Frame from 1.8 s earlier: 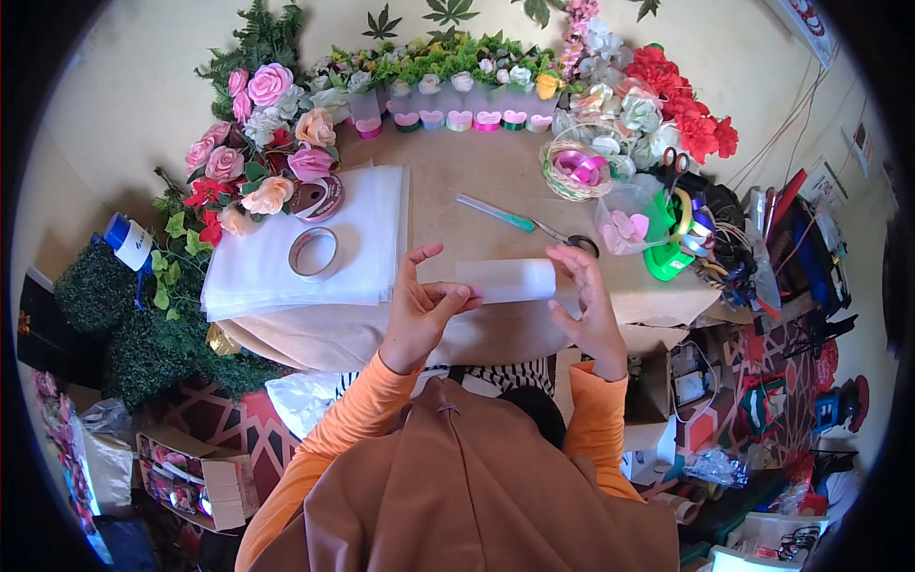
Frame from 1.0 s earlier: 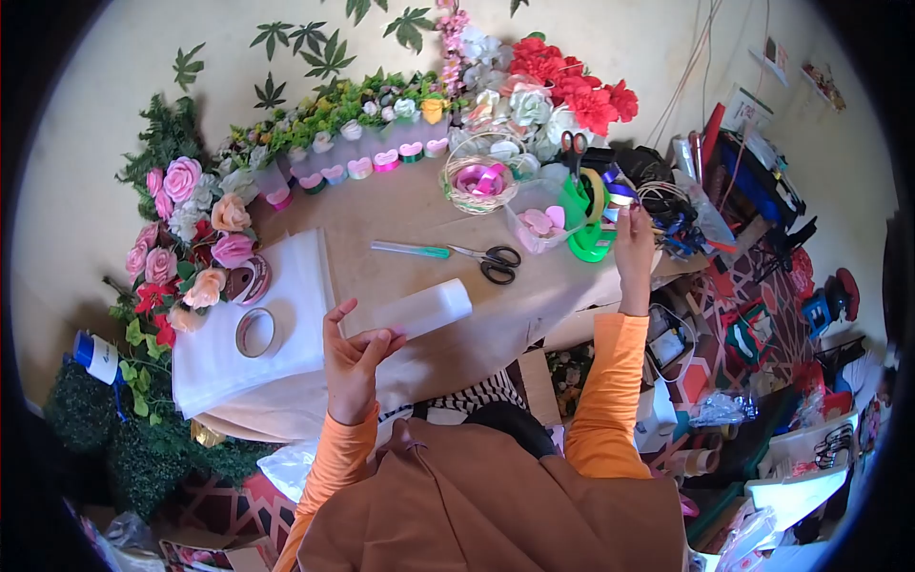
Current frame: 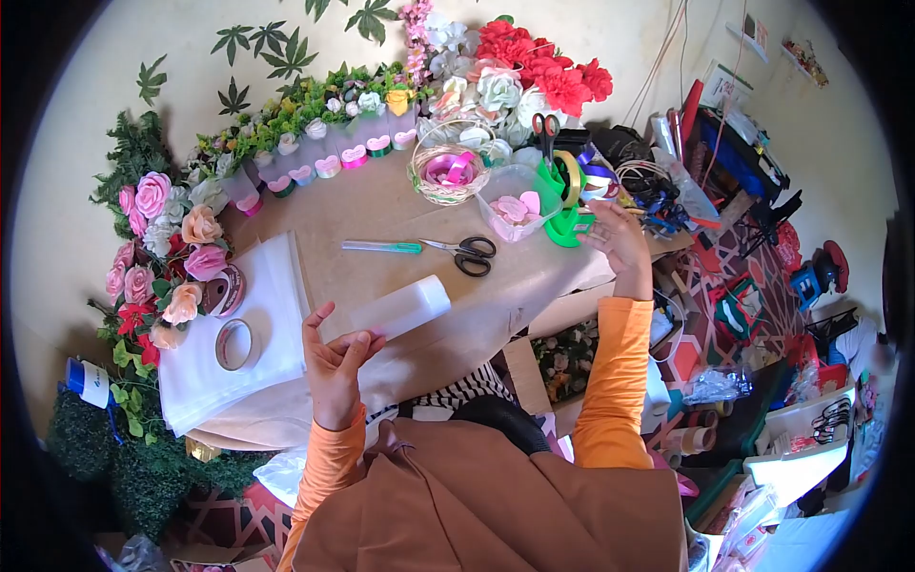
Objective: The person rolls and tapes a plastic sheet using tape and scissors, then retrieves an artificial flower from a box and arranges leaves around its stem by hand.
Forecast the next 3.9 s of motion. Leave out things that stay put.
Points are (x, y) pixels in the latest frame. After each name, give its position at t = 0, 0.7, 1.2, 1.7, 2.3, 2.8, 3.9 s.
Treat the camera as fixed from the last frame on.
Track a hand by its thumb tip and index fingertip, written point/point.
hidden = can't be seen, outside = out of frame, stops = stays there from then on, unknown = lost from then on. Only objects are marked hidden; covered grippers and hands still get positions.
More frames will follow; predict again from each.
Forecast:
translucent plastic tube with white band: (403, 309) (405, 308) (410, 307) (407, 306) (402, 305) (399, 300) (384, 296)
right hand: (592, 205)/(586, 203) (584, 226)/(582, 226) (584, 257)/(586, 251) (419, 340)/(391, 305) (388, 338)/(354, 304) (380, 338)/(352, 306) (381, 328)/(369, 286)

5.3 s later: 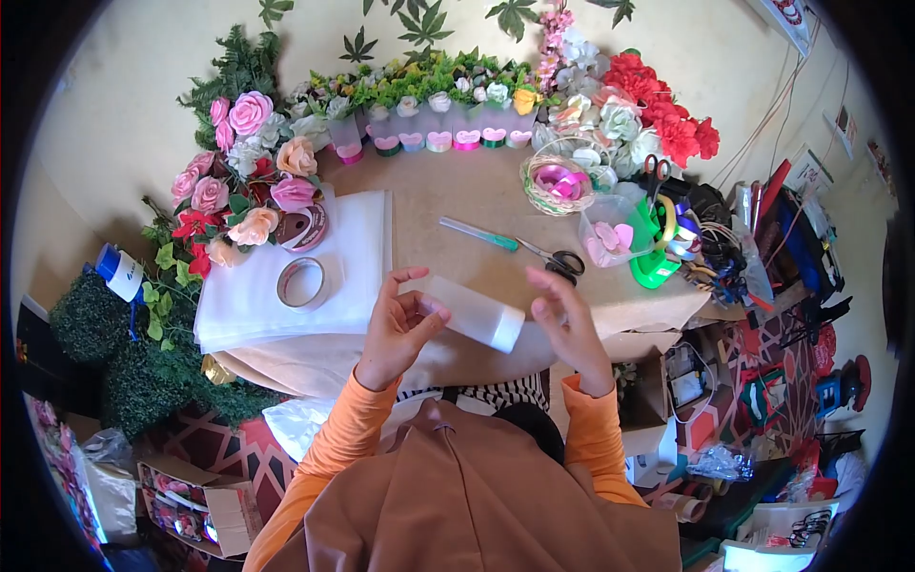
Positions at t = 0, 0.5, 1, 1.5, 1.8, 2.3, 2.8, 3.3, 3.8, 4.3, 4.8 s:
translucent plastic tube with white band: (473, 313) (477, 269) (454, 265) (452, 258) stops
green utility knife: (479, 233) (479, 233) (480, 229) (541, 249) (507, 266) (468, 271) stops
black-handled scissors: (555, 260) (555, 260) (555, 260) (555, 260) (555, 260) (545, 259) (556, 265) (491, 286) (445, 302) (449, 304) (463, 302)
roll of white tape: (302, 283) (302, 283) (302, 283) (302, 283) (302, 283) (303, 279) (342, 287) (384, 303) (405, 319) (412, 326) (400, 320)
left hand: (444, 313)/(420, 270) (504, 316)/(470, 264) (448, 296)/(422, 252) (418, 287)/(416, 248) (410, 282)/(417, 245) (325, 293)/(292, 254) (366, 315)/(332, 254) (409, 345)/(394, 287) (428, 363)/(423, 311) (430, 368)/(427, 304) (419, 364)/(409, 299)
right hand: (534, 301)/(538, 269) (521, 284)/(508, 261) (504, 251)/(508, 232) (572, 277)/(573, 266) (537, 280)/(535, 269) (557, 274)/(558, 253) (567, 278)/(577, 267) (480, 317)/(479, 301) (434, 324)/(438, 303) (436, 322)/(447, 313) (448, 331)/(464, 304)

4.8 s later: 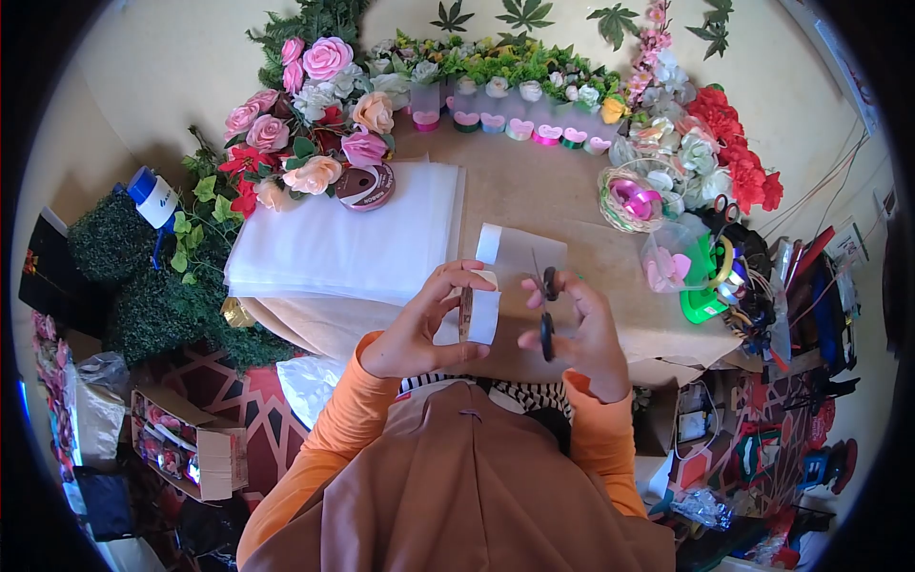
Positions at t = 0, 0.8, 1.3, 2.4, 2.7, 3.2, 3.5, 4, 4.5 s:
black-handled scissors: (545, 302) (539, 318) (541, 318) (552, 296) (550, 291) (544, 284) (544, 290) (535, 290) (509, 311)
roll of white tape: (478, 307) (481, 317) (483, 319) (361, 247) stops
left hand: (482, 355)/(490, 287) (484, 364)/(498, 294) (484, 365)/(500, 297) (382, 266)/(348, 215) (433, 320)/(434, 243) (474, 362)/(491, 280) (481, 316)/(484, 275) (479, 313)/(480, 305) (439, 288)/(441, 287)
right hand: (521, 327)/(541, 303) (549, 359)/(562, 327) (548, 358)/(567, 329) (539, 327)/(556, 297) (508, 316)/(517, 298) (505, 294)/(512, 284) (504, 298)/(512, 292) (498, 300)/(506, 293) (488, 325)/(495, 306)

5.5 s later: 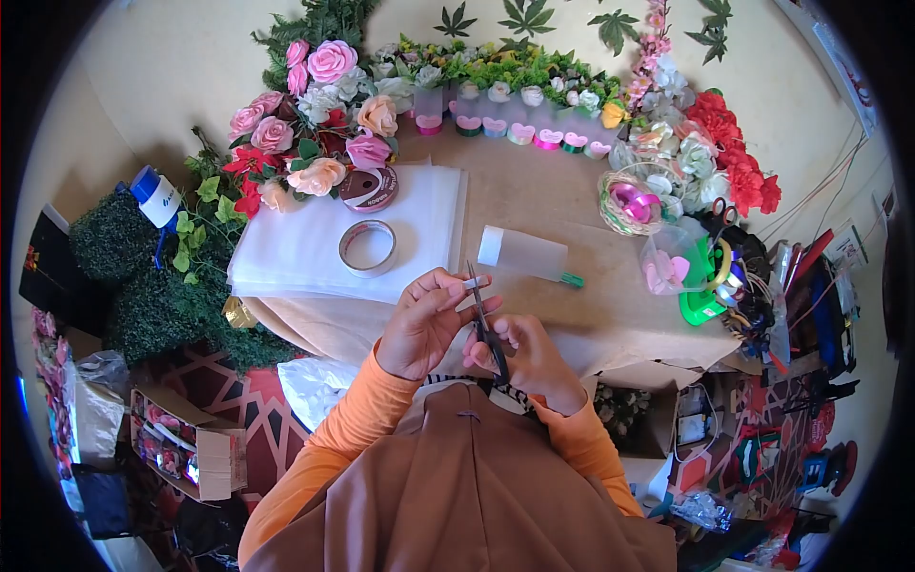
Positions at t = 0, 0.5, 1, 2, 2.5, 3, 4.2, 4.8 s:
black-handled scissors: (483, 327) (485, 326) (561, 299) (622, 282) stops
left hand: (451, 285)/(452, 293) (453, 289)/(452, 296) (440, 281)/(444, 282) (524, 339)/(496, 291) (518, 332)/(476, 297) (525, 329)/(495, 294) (523, 328)/(507, 305) (523, 335)/(490, 301)
right hand: (470, 358)/(471, 355) (473, 350)/(473, 350) (549, 312)/(558, 308) (629, 295)/(644, 284) (673, 468)/(688, 434) (682, 482)/(678, 473) (575, 493)/(573, 495) (636, 497)/(639, 496)

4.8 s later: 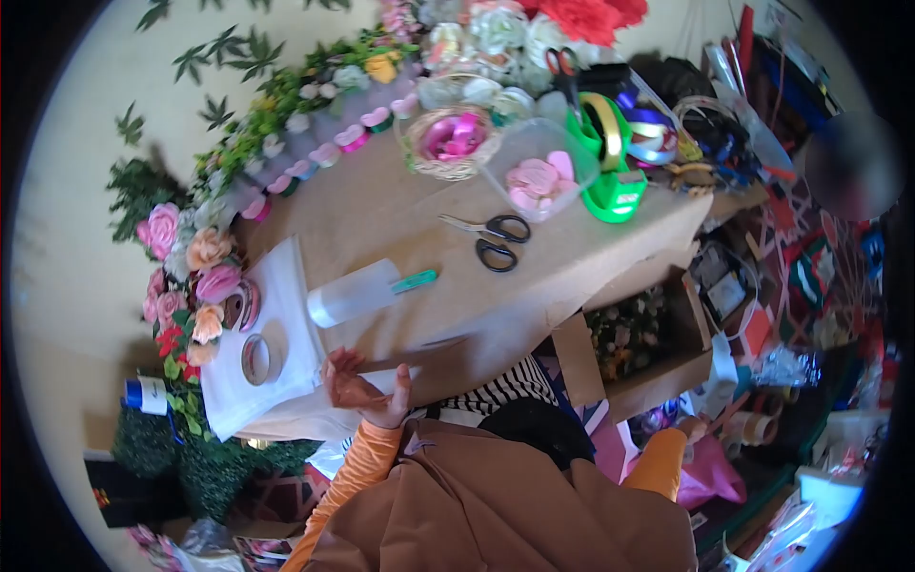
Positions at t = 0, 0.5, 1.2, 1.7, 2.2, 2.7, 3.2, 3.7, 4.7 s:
cream ribbon strip: hidden (822, 310) (323, 414) (319, 456) (328, 484) (337, 477) (336, 482) (344, 476) (350, 473)
left hand: (401, 368)/(328, 370) (391, 387)/(309, 392) (297, 423)/(234, 398) (267, 414)/(224, 397) (296, 444)/(244, 391) (301, 430)/(247, 389) (299, 430)/(256, 394) (305, 430)/(260, 391) (312, 429)/(255, 389)
right hand: (700, 403)/(703, 400) (820, 309)/(828, 310) (363, 442)/(297, 384) (356, 473)/(299, 432) (305, 406)/(300, 386) (316, 403)/(319, 391) (309, 435)/(310, 428) (316, 420)/(318, 415) (320, 413)/(321, 407)

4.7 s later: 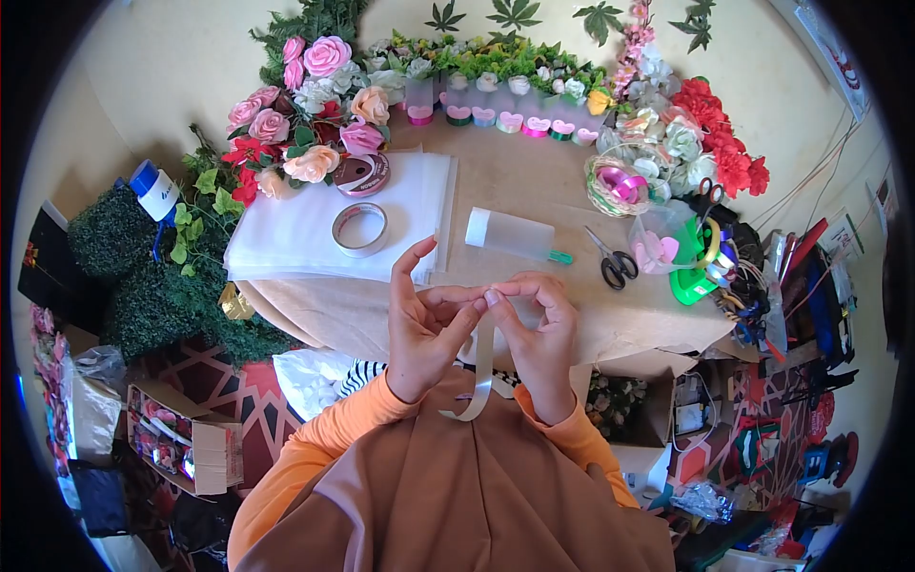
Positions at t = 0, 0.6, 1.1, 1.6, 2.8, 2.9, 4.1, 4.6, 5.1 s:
cream ribbon strip: (485, 365) (478, 366) (484, 361) (486, 362) (469, 352) (467, 352) (478, 337) (500, 293) (538, 302)
left hand: (478, 307)/(432, 241) (477, 306)/(422, 239) (485, 314)/(436, 242) (488, 314)/(441, 242) (478, 306)/(431, 240) (478, 307)/(431, 239) (463, 301)/(418, 237) (352, 297)/(377, 228) (431, 283)/(453, 270)
right hand: (493, 298)/(500, 293) (494, 299)/(500, 290) (496, 302)/(500, 303) (496, 303)/(501, 303) (507, 308)/(505, 294) (504, 310)/(503, 298) (635, 175)/(638, 179) (508, 306)/(505, 305) (614, 258)/(595, 264)

